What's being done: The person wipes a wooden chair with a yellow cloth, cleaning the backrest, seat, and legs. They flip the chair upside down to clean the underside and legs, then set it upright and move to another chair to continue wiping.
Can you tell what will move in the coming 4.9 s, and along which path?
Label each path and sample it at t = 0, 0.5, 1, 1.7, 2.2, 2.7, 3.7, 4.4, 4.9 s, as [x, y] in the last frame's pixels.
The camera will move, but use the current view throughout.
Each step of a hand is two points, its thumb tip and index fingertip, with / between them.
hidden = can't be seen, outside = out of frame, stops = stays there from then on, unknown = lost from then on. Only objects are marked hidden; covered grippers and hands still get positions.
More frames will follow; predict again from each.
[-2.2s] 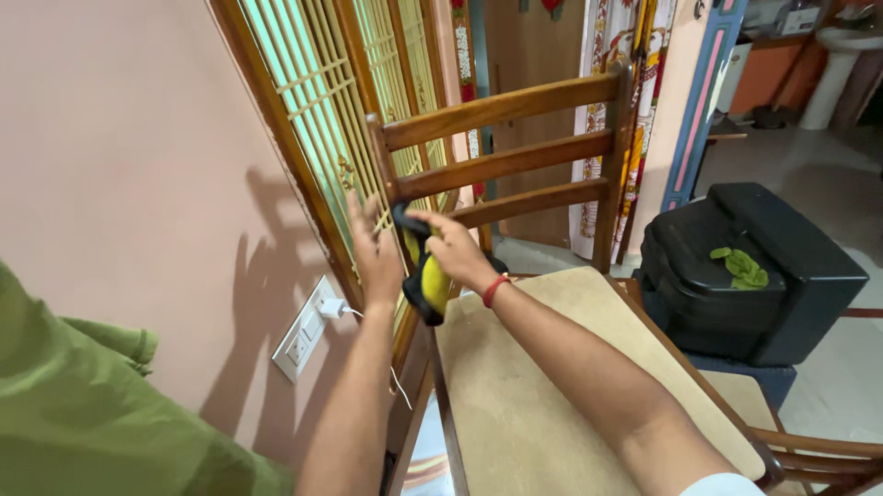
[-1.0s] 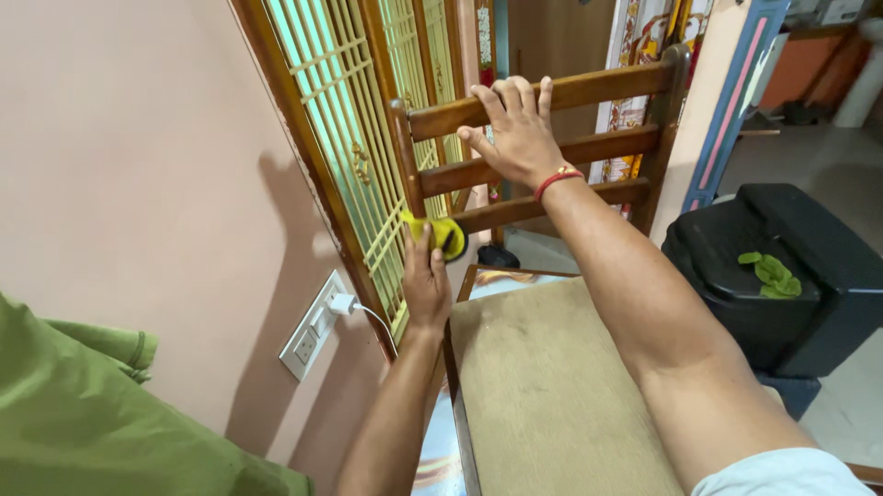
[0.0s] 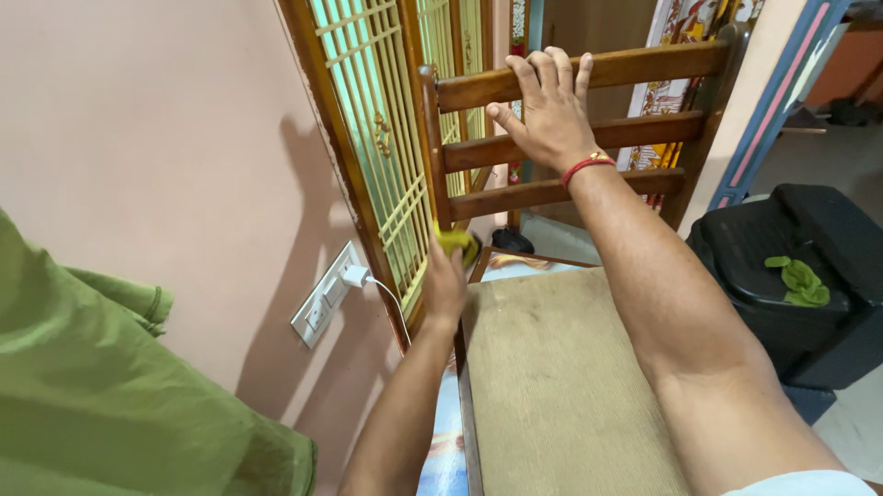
yellow and black cloth: [457, 245] [448, 116] [458, 267] [421, 286] [454, 301] [446, 294] [454, 310] [462, 303] [462, 381]
left hand: [459, 249]/[430, 224] [436, 118]/[407, 92] [459, 269]/[433, 248] [417, 289]/[416, 278] [466, 316]/[454, 293] [446, 305]/[451, 288] [457, 330]/[453, 298] [465, 312]/[465, 294] [470, 396]/[470, 361]
right hand: [491, 109]/[512, 61] [490, 112]/[514, 60] [486, 112]/[511, 59] [487, 123]/[508, 61] [484, 128]/[510, 56] [508, 340]/[509, 304] [514, 361]/[519, 322] [518, 355]/[525, 317] [521, 351]/[527, 319]

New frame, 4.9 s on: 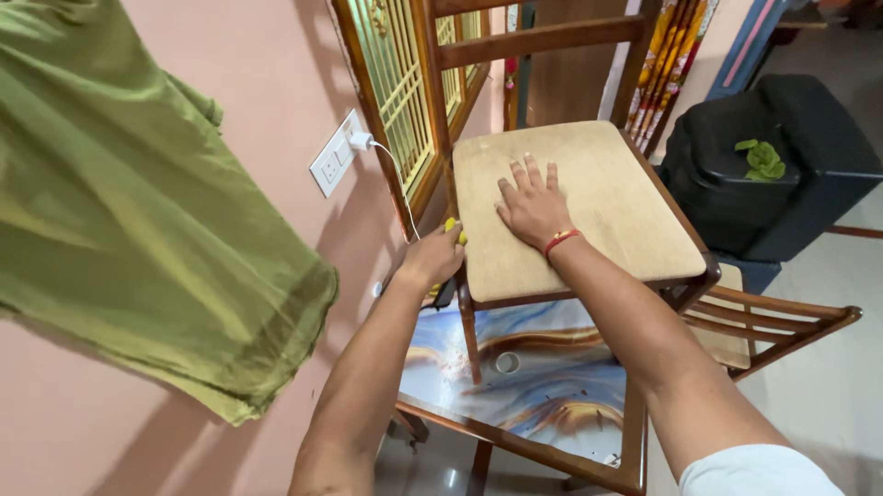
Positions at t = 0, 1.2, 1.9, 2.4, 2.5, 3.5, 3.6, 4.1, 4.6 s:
yellow and black cloth: [451, 237] [503, 374] [672, 306] [523, 328] [511, 329] [483, 336] [510, 336] [693, 308] [710, 287]
left hand: [457, 247]/[458, 223] [480, 371]/[472, 338] [498, 319]/[496, 283] [490, 319]/[486, 282] [489, 319]/[487, 282] [473, 302]/[464, 265] [478, 305]/[469, 266] [496, 309]/[481, 272] [651, 281]/[638, 242]
right hand: [498, 208]/[504, 183] [517, 394]/[500, 365] [663, 319]/[678, 295] [532, 333]/[539, 317] [524, 342]/[524, 325] [489, 345]/[492, 329] [520, 337]/[523, 320] [704, 303]/[721, 287] [710, 251]/[708, 233]

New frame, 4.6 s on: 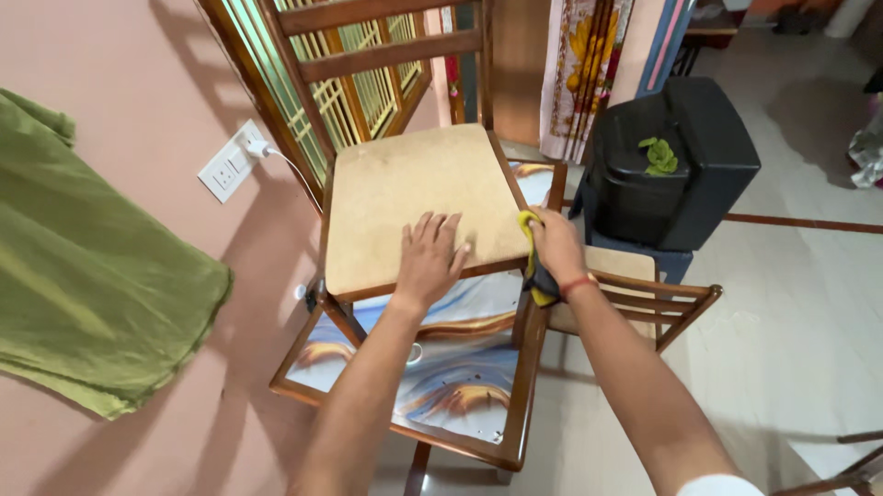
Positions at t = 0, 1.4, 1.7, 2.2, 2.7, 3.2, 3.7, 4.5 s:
yellow and black cloth: [534, 255] [499, 166] [486, 129] [508, 177] [492, 139] outside [480, 118] hidden
left hand: [465, 249]/[453, 215] [492, 179]/[478, 166] [484, 169]/[475, 163] [480, 164]/[474, 159] [483, 166]/[475, 160] [482, 166]/[468, 139] [479, 168]/[462, 141] [338, 215]/[313, 233]
right hand: [531, 224]/[531, 209] [504, 160]/[497, 154] [494, 128]/[487, 118] [499, 158]/[495, 150] [489, 129]/[490, 123] outside [497, 131]/[476, 118] [501, 163]/[482, 177]

